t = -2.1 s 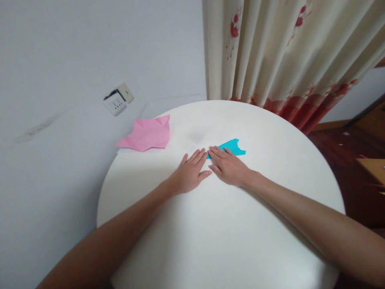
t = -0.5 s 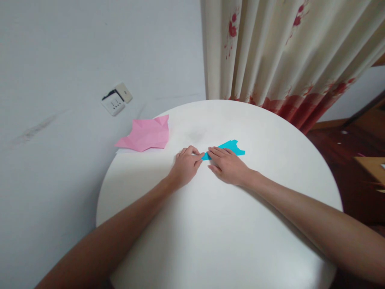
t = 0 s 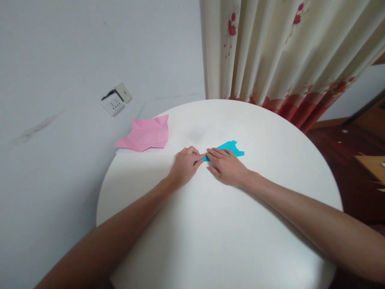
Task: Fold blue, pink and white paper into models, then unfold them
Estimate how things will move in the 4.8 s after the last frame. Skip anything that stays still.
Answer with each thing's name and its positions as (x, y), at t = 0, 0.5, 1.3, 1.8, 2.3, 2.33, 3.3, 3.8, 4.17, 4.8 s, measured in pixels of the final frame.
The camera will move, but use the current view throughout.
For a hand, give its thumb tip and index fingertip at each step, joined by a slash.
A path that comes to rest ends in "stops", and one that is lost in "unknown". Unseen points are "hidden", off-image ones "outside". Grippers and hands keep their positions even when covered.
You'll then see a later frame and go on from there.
blue paper airplane: (226, 149) (227, 150) (213, 162) (211, 159) (215, 149) (215, 149) (216, 145) (214, 156) (219, 161) (214, 153)
left hand: (202, 160)/(206, 156) (203, 161)/(206, 160) (203, 162)/(206, 163) (205, 159)/(207, 162) (201, 151)/(200, 151) (201, 150)/(200, 150) (188, 139)/(189, 142) (206, 157)/(207, 157) (208, 162)/(212, 164) (215, 175)/(213, 156)
right hand: (209, 167)/(205, 155) (214, 162)/(206, 158) (214, 161)/(212, 164) (216, 157)/(214, 162) (222, 147)/(219, 152) (222, 147)/(219, 152) (223, 144)/(220, 149) (219, 153)/(217, 158) (224, 155)/(220, 162) (216, 155)/(209, 150)

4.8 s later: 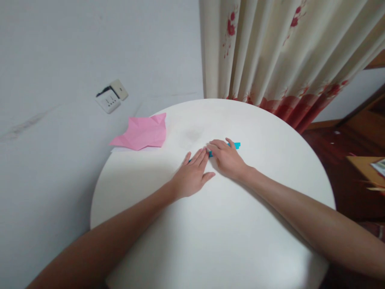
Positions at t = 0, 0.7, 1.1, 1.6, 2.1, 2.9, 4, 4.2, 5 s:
blue paper airplane: (212, 153) (217, 150) (222, 145) (219, 146) (206, 152) (217, 148) (209, 151) (215, 149) (220, 146)
right hand: (214, 154)/(207, 149) (222, 146)/(229, 136) (208, 158)/(206, 146) (208, 161)/(206, 148) unknown

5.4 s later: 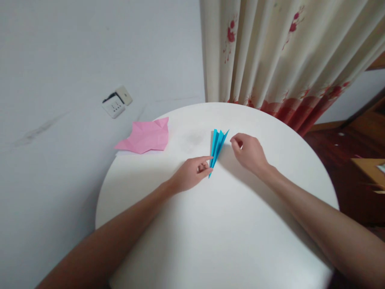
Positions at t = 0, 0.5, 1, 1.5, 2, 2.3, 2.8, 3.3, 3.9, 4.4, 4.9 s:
blue paper airplane: (217, 145) (220, 146) (224, 135) (224, 136) (225, 134) (237, 127) (266, 118) (265, 116) (263, 120) stops
left hand: (211, 170)/(214, 159) (209, 164)/(214, 161) (208, 164)/(212, 161) (209, 164)/(212, 161) (209, 164)/(212, 161) (209, 163)/(213, 161) (210, 163)/(212, 161) (209, 163)/(212, 161) (209, 164)/(213, 163) (209, 166)/(214, 166) (185, 146)/(189, 143)
right hand: (234, 142)/(231, 146) (213, 173)/(221, 177) (230, 157)/(232, 158) (236, 158)/(235, 160) (237, 156)/(236, 155) (250, 147)/(250, 144) (275, 137)/(276, 133) (276, 134)/(276, 131) (222, 154)/(216, 148) (219, 158)/(217, 153) (220, 160)/(216, 151)

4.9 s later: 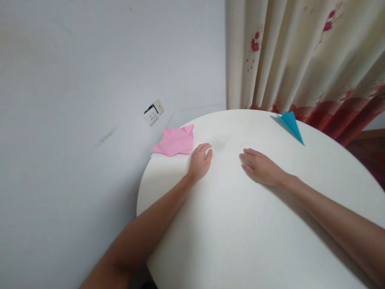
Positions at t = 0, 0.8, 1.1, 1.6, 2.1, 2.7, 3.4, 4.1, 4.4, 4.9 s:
creased pink paper sheet: (176, 141) (174, 141) (178, 141) (227, 160) (227, 161) (233, 155) (234, 154) (232, 152) (234, 155) (232, 163)
left hand: (210, 150)/(213, 147) (202, 152)/(192, 147) (206, 152)/(195, 143) (227, 164)/(234, 160) (206, 156)/(204, 145) (214, 151)/(213, 152) (212, 148)/(212, 146) (209, 146)/(208, 146) (208, 144)/(205, 145) (212, 152)/(214, 144)
right hand: (244, 165)/(240, 157) (244, 166)/(240, 158) (244, 166)/(240, 158) (257, 150)/(254, 142) (247, 157)/(255, 169) (253, 146)/(254, 153) (263, 144)/(261, 140) (253, 147)/(251, 144) (256, 142)/(257, 148) (250, 149)/(250, 150)

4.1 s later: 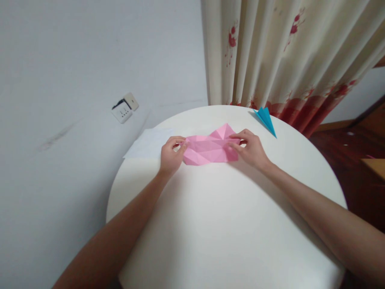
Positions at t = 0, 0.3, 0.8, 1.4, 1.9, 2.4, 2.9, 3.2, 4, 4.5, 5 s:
creased pink paper sheet: (211, 148) (212, 151) (211, 160) (212, 163) (211, 164) stops
left hand: (188, 143)/(187, 143) (186, 141)/(183, 143) (192, 149)/(193, 141) (212, 169)/(215, 156) (210, 167)/(213, 154) (207, 165)/(210, 153) (207, 166)/(209, 153) (209, 166)/(211, 154) (209, 167)/(210, 154) (209, 167)/(210, 154) (208, 166)/(205, 152)
right hand: (231, 142)/(229, 139) (233, 137)/(235, 142) (229, 144)/(229, 145) (219, 161)/(213, 147) (212, 166)/(212, 152) (212, 166)/(211, 152) (211, 166)/(211, 152) (212, 165)/(213, 151) (210, 167)/(210, 153) unknown

